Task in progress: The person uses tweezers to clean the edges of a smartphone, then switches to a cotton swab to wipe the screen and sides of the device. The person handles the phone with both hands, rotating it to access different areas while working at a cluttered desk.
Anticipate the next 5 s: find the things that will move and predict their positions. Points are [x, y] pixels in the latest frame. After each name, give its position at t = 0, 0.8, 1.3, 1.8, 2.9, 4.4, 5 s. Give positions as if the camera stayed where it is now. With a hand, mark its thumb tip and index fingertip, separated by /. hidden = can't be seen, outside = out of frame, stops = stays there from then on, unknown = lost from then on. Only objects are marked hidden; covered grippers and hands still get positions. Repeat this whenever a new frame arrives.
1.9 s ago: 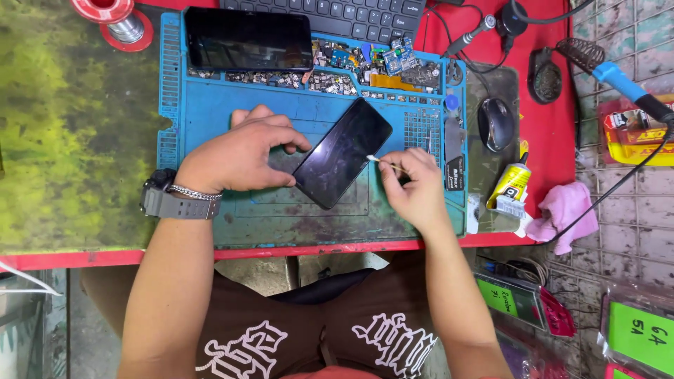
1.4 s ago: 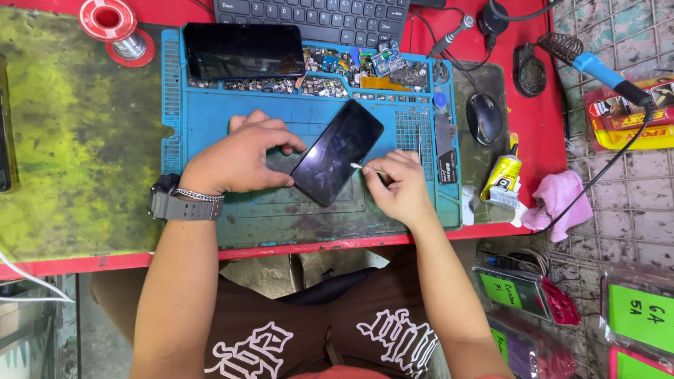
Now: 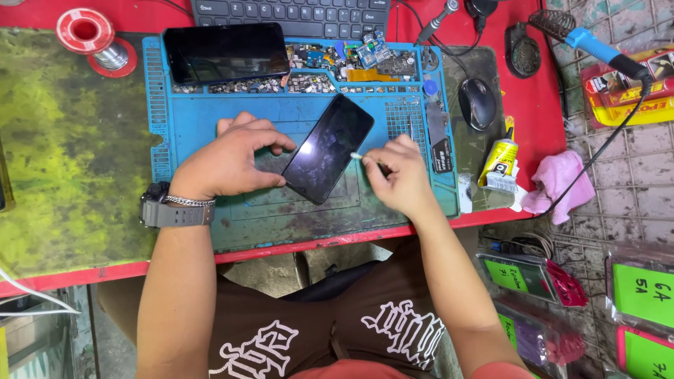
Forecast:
cotton swab: [369, 160] [365, 158] [364, 162] [364, 166] [354, 178] [338, 199] [342, 193]
right hand: [362, 163]/[362, 171] [359, 162]/[359, 170] [358, 168]/[358, 176] [359, 167]/[361, 176] [352, 179]/[353, 186] [338, 195]/[342, 202] [337, 197]/[342, 204]

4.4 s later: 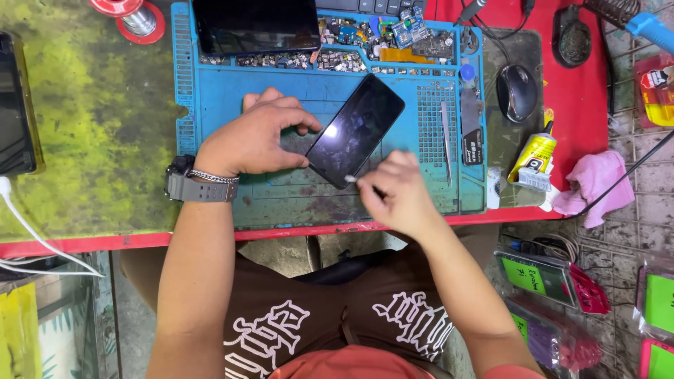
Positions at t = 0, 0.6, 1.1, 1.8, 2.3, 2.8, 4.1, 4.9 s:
cotton swab: [362, 183] [367, 178] [363, 184] [360, 190] [367, 182] [362, 190] [364, 183] [383, 162]
right hand: [362, 179]/[366, 187] [361, 181]/[365, 188] [360, 183]/[366, 191] [359, 186]/[364, 193] [361, 185]/[366, 192] [360, 188]/[365, 196] [363, 181]/[367, 189] [375, 165]/[377, 174]

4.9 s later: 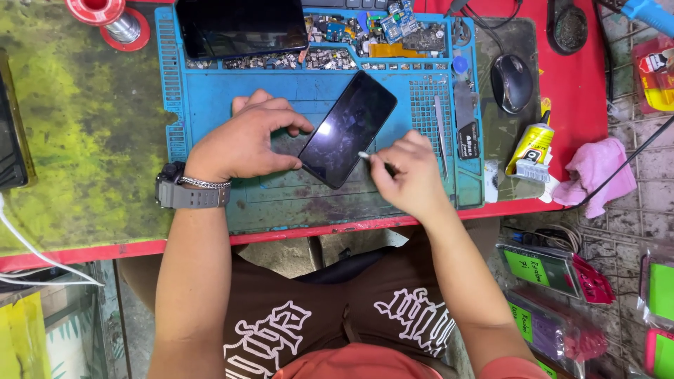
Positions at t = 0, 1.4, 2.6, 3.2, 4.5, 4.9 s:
black smartphone: [348, 130] [347, 134] [333, 157] stops
cotton swab: [376, 160] [429, 92] [405, 139] [400, 162] [403, 163] [408, 147]
left hand: [298, 169]/[307, 136] [326, 172]/[310, 128] [296, 195]/[283, 131] stops
right hand: [368, 164]/[370, 173] [425, 92]/[425, 101] [400, 140]/[397, 140] [396, 158]/[395, 162] [397, 163]/[395, 166] [403, 146]/[401, 149]

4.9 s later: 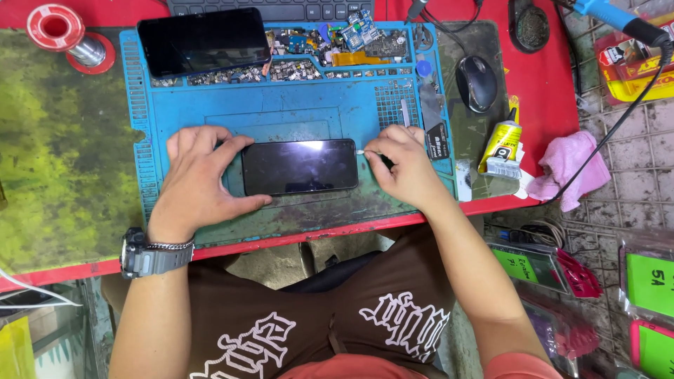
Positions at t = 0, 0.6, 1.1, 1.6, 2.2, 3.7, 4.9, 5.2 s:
cotton swab: [373, 153] [365, 179] [361, 178] [354, 170] [335, 186] [313, 168] [257, 160] [380, 123]
right hand: [368, 152]/[367, 155] [359, 177]/[359, 180] [358, 178]/[360, 182] [349, 169]/[352, 173] [334, 185]/[338, 187] [311, 170]/[316, 173] [257, 162]/[264, 165] [366, 123]/[362, 120]

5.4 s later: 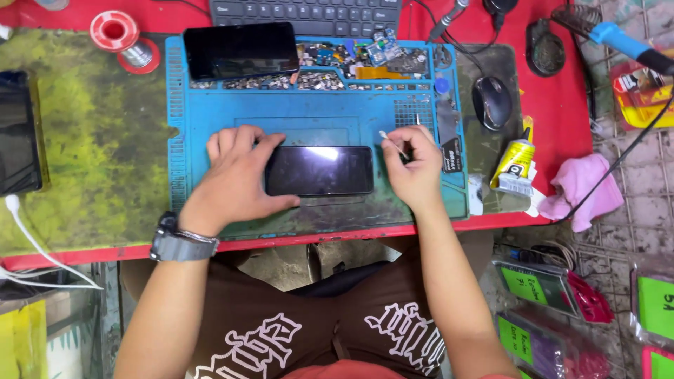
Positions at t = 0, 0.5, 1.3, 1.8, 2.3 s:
black smartphone: [319, 172] [322, 172] [344, 197] stops
cotton swab: [394, 145] [401, 152] [404, 213] [409, 206] [411, 205]
left hand: [296, 206]/[285, 142] [360, 206]/[364, 143] [361, 227]/[373, 178] [372, 224]/[382, 179] [373, 226]/[378, 178]
right hand: [387, 141]/[389, 137] [393, 146]/[393, 145] [382, 212]/[393, 210] [393, 199]/[401, 200] [395, 199]/[401, 200]

